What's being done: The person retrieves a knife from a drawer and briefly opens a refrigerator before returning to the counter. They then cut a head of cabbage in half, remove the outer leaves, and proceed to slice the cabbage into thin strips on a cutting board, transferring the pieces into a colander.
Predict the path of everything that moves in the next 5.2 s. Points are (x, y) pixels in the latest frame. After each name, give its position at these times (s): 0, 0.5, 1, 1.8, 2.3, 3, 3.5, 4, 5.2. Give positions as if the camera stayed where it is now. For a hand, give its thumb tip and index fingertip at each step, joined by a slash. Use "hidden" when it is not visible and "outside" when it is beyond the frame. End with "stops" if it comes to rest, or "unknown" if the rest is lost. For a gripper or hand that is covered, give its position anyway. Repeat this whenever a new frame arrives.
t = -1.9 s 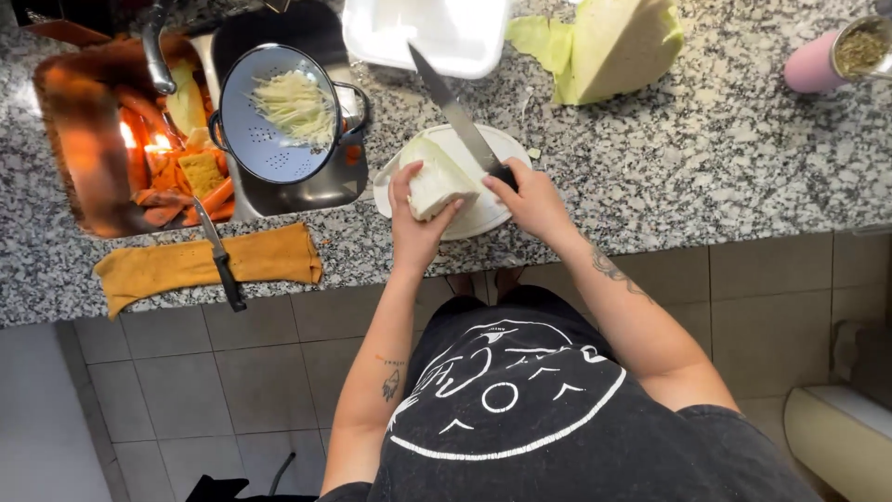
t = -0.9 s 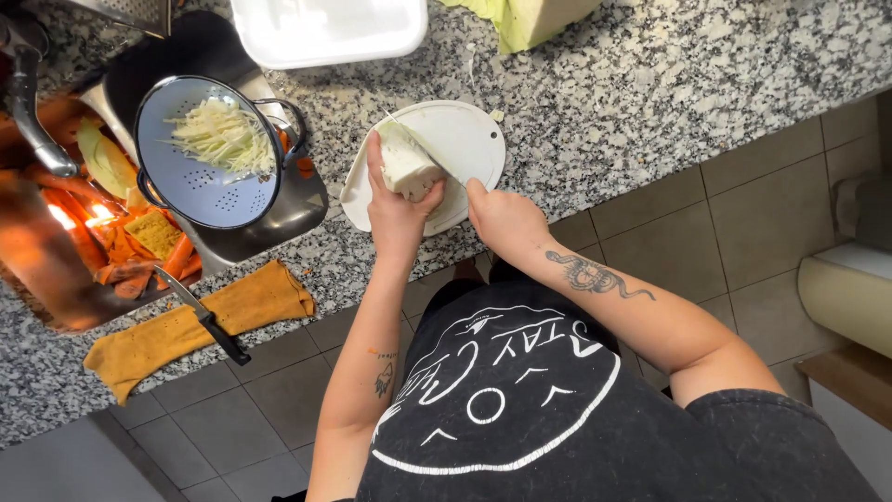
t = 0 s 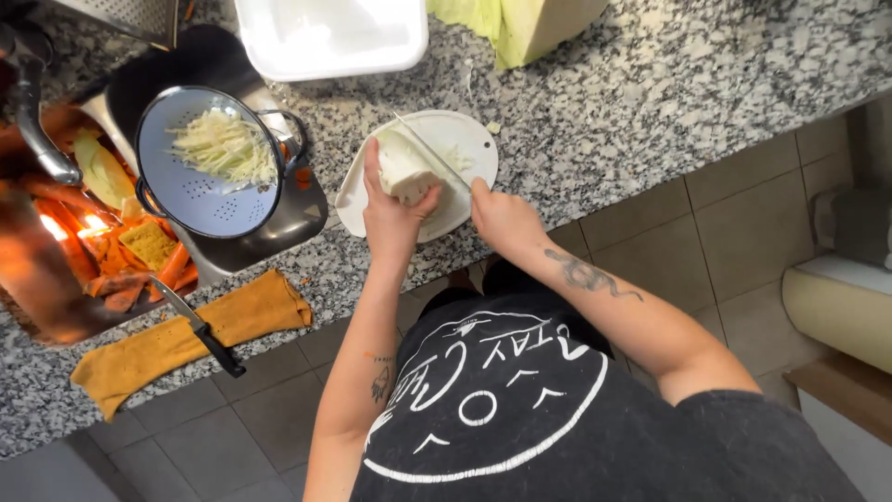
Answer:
left hand: (442, 188)/(369, 137) (437, 187)/(369, 136) (438, 187)/(367, 139) (442, 196)/(372, 152) (441, 202)/(374, 158) (437, 197)/(368, 156) (440, 198)/(370, 155) (440, 198)/(369, 159) (434, 198)/(364, 164)
right hand: (474, 198)/(479, 204) (460, 198)/(467, 204) (466, 208)/(469, 212) (473, 199)/(478, 201) (468, 211)/(478, 224) (469, 212)/(474, 220) (469, 215)/(470, 211) (468, 206)/(468, 202) (475, 221)/(493, 212)

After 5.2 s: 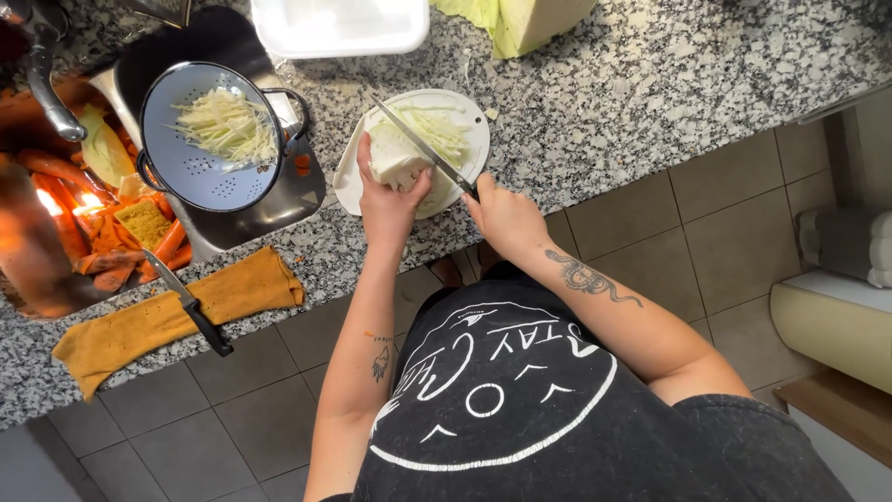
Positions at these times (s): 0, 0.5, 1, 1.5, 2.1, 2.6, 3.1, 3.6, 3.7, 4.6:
large black-handled kitchen knife: (432, 155) (425, 153) (434, 165) (432, 160) (439, 159) (427, 154) (430, 159) (426, 160) (434, 166) (444, 184)
right hand: (467, 199)/(484, 193) (454, 191)/(473, 195) (462, 205)/(480, 206) (456, 201)/(470, 199) (473, 193)/(480, 175) (465, 203)/(481, 198) (460, 202)/(474, 196) (452, 199)/(464, 195) (461, 210)/(476, 202) (471, 219)/(483, 205)

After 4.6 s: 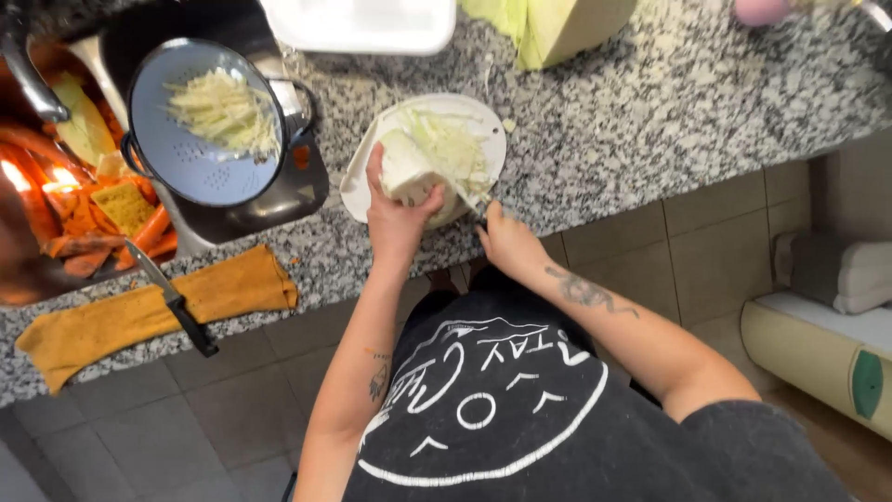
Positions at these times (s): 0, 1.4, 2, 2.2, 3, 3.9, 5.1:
large black-handled kitchen knife: (456, 187) (438, 159) (435, 165) (451, 175) (442, 170) (432, 158) (486, 96)
pale cabbage wedge: (407, 167) (409, 166) (398, 159) (399, 159) (401, 170) (390, 249) (554, 155)
left hand: (447, 182)/(379, 139) (449, 185)/(379, 142) (439, 177)/(370, 135) (441, 180)/(370, 139) (436, 177)/(363, 140) (405, 243)/(347, 217) (354, 170)/(355, 174)
right hand: (480, 225)/(494, 212) (465, 209)/(475, 199) (469, 212)/(481, 202) (481, 219)/(493, 206) (470, 206)/(478, 190) (474, 195)/(484, 175) (509, 137)/(537, 121)

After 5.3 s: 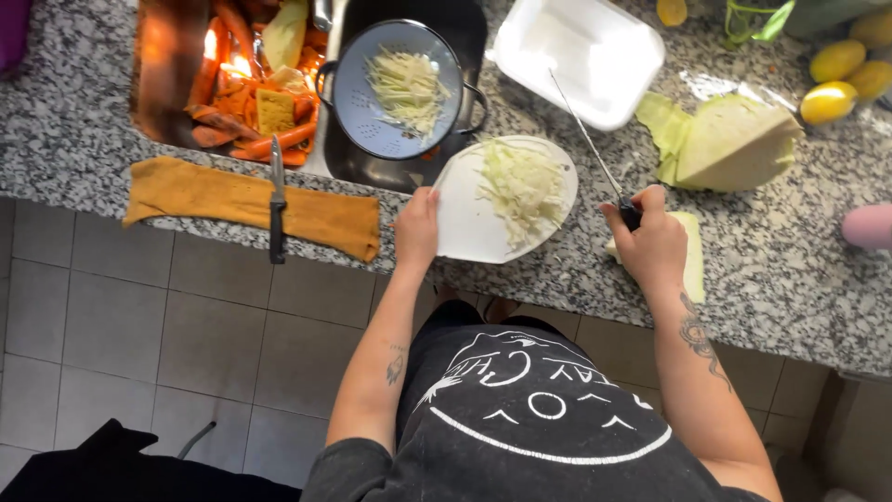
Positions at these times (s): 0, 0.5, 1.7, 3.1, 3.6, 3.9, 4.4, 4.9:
large black-handled kitchen knife: (595, 149) (341, 137) (544, 118) (597, 172) (571, 212) (563, 210) (547, 196) (566, 189)
pale cabbage wedge: (675, 254) (675, 254) (675, 254) (556, 197) (563, 200) (563, 188) (558, 177) (561, 161)
white oval cutting board: (502, 199) (322, 115) (504, 198) (552, 187) stops
pile of shredded cabbage: (524, 188) (310, 76) hidden hidden hidden hidden hidden hidden
left hand: (432, 190)/(437, 199) (250, 124)/(262, 137) (444, 177)/(445, 187) (555, 226)/(539, 174) (547, 227)/(534, 154) (547, 226)/(539, 154) (544, 219)/(534, 150) (546, 197)/(533, 133)
right hand: (598, 209)/(629, 205) (384, 173)/(399, 170) (552, 178)/(579, 167) (584, 223)/(583, 223) (584, 263)/(587, 262) (573, 261)/(579, 266) (553, 243)/(556, 245) (571, 230)/(573, 236)

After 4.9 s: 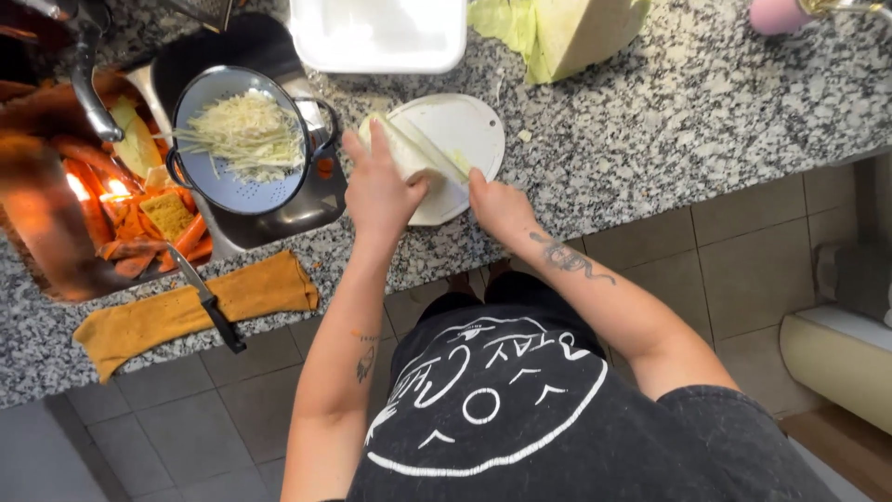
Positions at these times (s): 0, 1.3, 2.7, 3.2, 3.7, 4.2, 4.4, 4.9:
large black-handled kitchen knife: (446, 158) (426, 153) (442, 152) (426, 156) (423, 158) (442, 178) (433, 152) (415, 151)
right hand: (472, 194)/(478, 198) (457, 193)/(459, 188) (470, 197)/(474, 189) (454, 200)/(460, 200) (450, 198)/(456, 197) (472, 211)/(476, 202) (458, 193)/(465, 185) (441, 192)/(448, 194)

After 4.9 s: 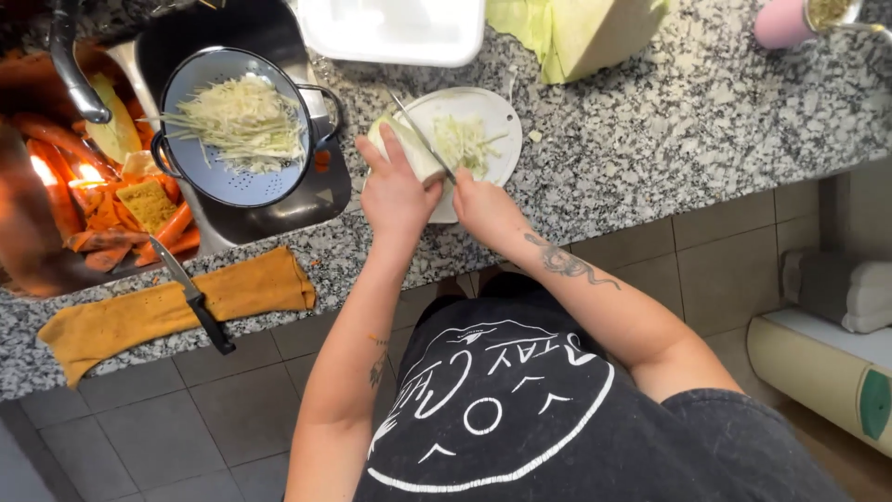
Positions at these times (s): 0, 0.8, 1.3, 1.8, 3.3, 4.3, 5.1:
large black-handled kitchen knife: (429, 145) (448, 180) (444, 152) (431, 148) (463, 150) (442, 160) (454, 183)
left hand: (438, 178)/(382, 125) (446, 185)/(388, 130) (445, 185)/(388, 131) (448, 182)/(389, 130) (454, 189)/(396, 135) (452, 189)/(393, 137) (451, 201)/(389, 140)
right hand: (455, 189)/(461, 191) (471, 213)/(477, 210) (470, 193)/(477, 195) (454, 185)/(460, 181) (475, 195)/(496, 187) (468, 198)/(477, 204) (474, 220)/(480, 215)

